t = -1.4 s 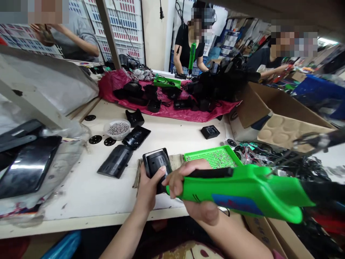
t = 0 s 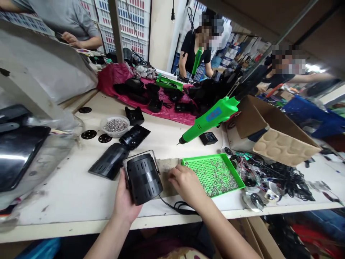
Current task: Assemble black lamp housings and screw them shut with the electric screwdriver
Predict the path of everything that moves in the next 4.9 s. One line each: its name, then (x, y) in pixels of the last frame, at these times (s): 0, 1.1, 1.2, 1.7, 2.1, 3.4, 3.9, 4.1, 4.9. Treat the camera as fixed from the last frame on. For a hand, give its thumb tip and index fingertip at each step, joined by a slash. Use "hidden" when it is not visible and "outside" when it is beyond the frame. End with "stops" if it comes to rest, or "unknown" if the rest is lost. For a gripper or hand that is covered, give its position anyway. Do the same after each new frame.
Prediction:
black lamp housing half with wiring and cord: (143, 181) (151, 185) (148, 185) (145, 183) (148, 186) (147, 186) (149, 186) (150, 185) (147, 186)
black curved housing cover: (144, 179) (152, 182) (150, 181) (151, 179) (155, 180) (161, 149) stops
left hand: (125, 167)/(139, 163) (133, 169)/(152, 167) (132, 169)/(149, 167) (125, 172)/(148, 166) (128, 173)/(150, 168) (129, 171)/(149, 163) (132, 170)/(151, 164) (132, 170)/(149, 164) (128, 171)/(147, 164)
right hand: (173, 178)/(170, 178) (166, 186)/(167, 184) (162, 185)/(166, 182) (144, 199)/(158, 164) (150, 199)/(162, 169) (157, 160)/(168, 143) (166, 162)/(165, 149) (167, 174)/(162, 171) (159, 197)/(156, 195)

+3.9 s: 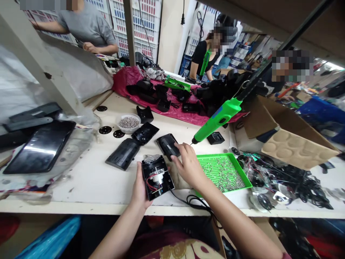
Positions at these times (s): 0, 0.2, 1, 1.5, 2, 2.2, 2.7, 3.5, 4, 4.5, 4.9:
black lamp housing half with wiring and cord: (157, 178) (158, 177) (156, 177) (157, 178) (156, 177) (157, 177) (163, 173) (167, 173) stops
left hand: (142, 162)/(159, 158) (143, 162)/(158, 158) (139, 163)/(156, 158) (141, 163)/(158, 161) (139, 163)/(159, 159) (140, 162)/(159, 159) (150, 170)/(146, 160) (166, 190)/(167, 183) (164, 187)/(157, 173) (162, 189)/(156, 178) (164, 188)/(159, 169)
right hand: (173, 156)/(173, 145) (175, 166)/(171, 163) (167, 187)/(164, 185) (166, 186)/(163, 188) (177, 178)/(174, 179) (170, 192)/(171, 179) (177, 187)/(176, 175) (188, 185)/(181, 181) (173, 187)/(169, 183) (179, 181)/(175, 181) (172, 170)/(171, 170)

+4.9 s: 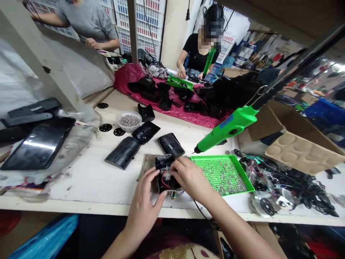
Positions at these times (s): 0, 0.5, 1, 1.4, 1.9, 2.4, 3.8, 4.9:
left hand: (163, 189)/(159, 170) (163, 189)/(157, 161) (164, 189)/(158, 164) (164, 189)/(155, 162) (165, 187)/(148, 158) (163, 187)/(151, 157) (162, 186)/(152, 155) (160, 185)/(153, 160)
right hand: (173, 171)/(171, 171) (175, 176)/(173, 177) (177, 175)/(174, 178) (176, 176)/(172, 177) (179, 170)/(178, 174) (170, 168)/(168, 170) (169, 169)/(170, 173) (184, 165)/(178, 164)

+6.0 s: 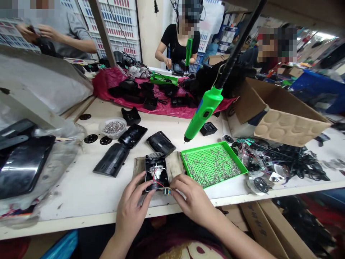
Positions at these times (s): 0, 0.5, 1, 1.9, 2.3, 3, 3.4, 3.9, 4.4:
left hand: (152, 189)/(153, 181) (147, 188)/(151, 174) (149, 193)/(152, 183) (153, 192)/(156, 184) (150, 195)/(156, 185) (155, 192)/(158, 187) stops
right hand: (171, 191)/(169, 193) (162, 185)/(157, 184) (161, 183)/(159, 184) (171, 177)/(169, 180) (171, 178)/(170, 183) (173, 180)/(170, 181) (170, 182)/(169, 186) (168, 181)/(167, 179) (167, 181)/(164, 176)

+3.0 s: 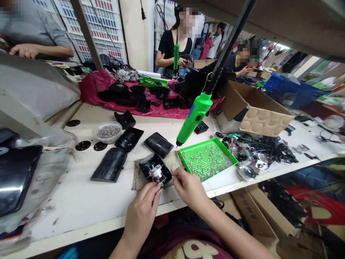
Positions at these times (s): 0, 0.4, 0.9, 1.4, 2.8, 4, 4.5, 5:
black lamp housing half with wiring and cord: (156, 171) (157, 171) (155, 171) (155, 171) (161, 166) (158, 168) (158, 171) (157, 171)
left hand: (160, 191)/(162, 186) (160, 189)/(163, 186) (161, 190)/(164, 185) (161, 190)/(163, 185) (162, 186)/(164, 181) (158, 177)/(144, 159) (158, 181)/(142, 163) (146, 180)/(134, 164)
right hand: (176, 177)/(172, 179) (173, 179)/(172, 183) (170, 179)/(169, 177) (170, 178)/(166, 175) (178, 186)/(171, 180) (163, 172)/(164, 170) (176, 167)/(171, 167) (174, 171)/(168, 170)

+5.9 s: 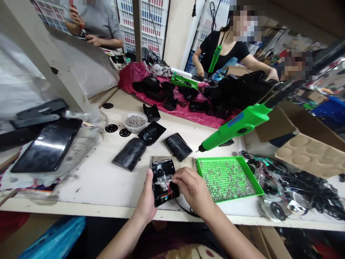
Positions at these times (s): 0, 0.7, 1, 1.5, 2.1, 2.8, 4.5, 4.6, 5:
black lamp housing half with wiring and cord: (164, 182) (159, 179) (158, 176) (158, 176) (158, 176) (155, 177) (156, 182) (158, 180) (159, 177)
black curved housing cover: (177, 147) (177, 147) (176, 146) (176, 146) (186, 166) (183, 173) (172, 174) (174, 175) (171, 174)
left hand: (150, 167)/(165, 167) (146, 168)/(163, 166) (143, 168)/(156, 162) (140, 172)/(149, 162) (143, 172)/(157, 162) (142, 172)/(160, 163) unknown
right hand: (175, 178)/(171, 181) (185, 178)/(181, 178) (183, 167)/(184, 155) (177, 160)/(181, 139) (182, 191)/(198, 160) (176, 199)/(191, 168) (165, 199)/(180, 168) (167, 198)/(182, 170) (168, 196)/(186, 170)

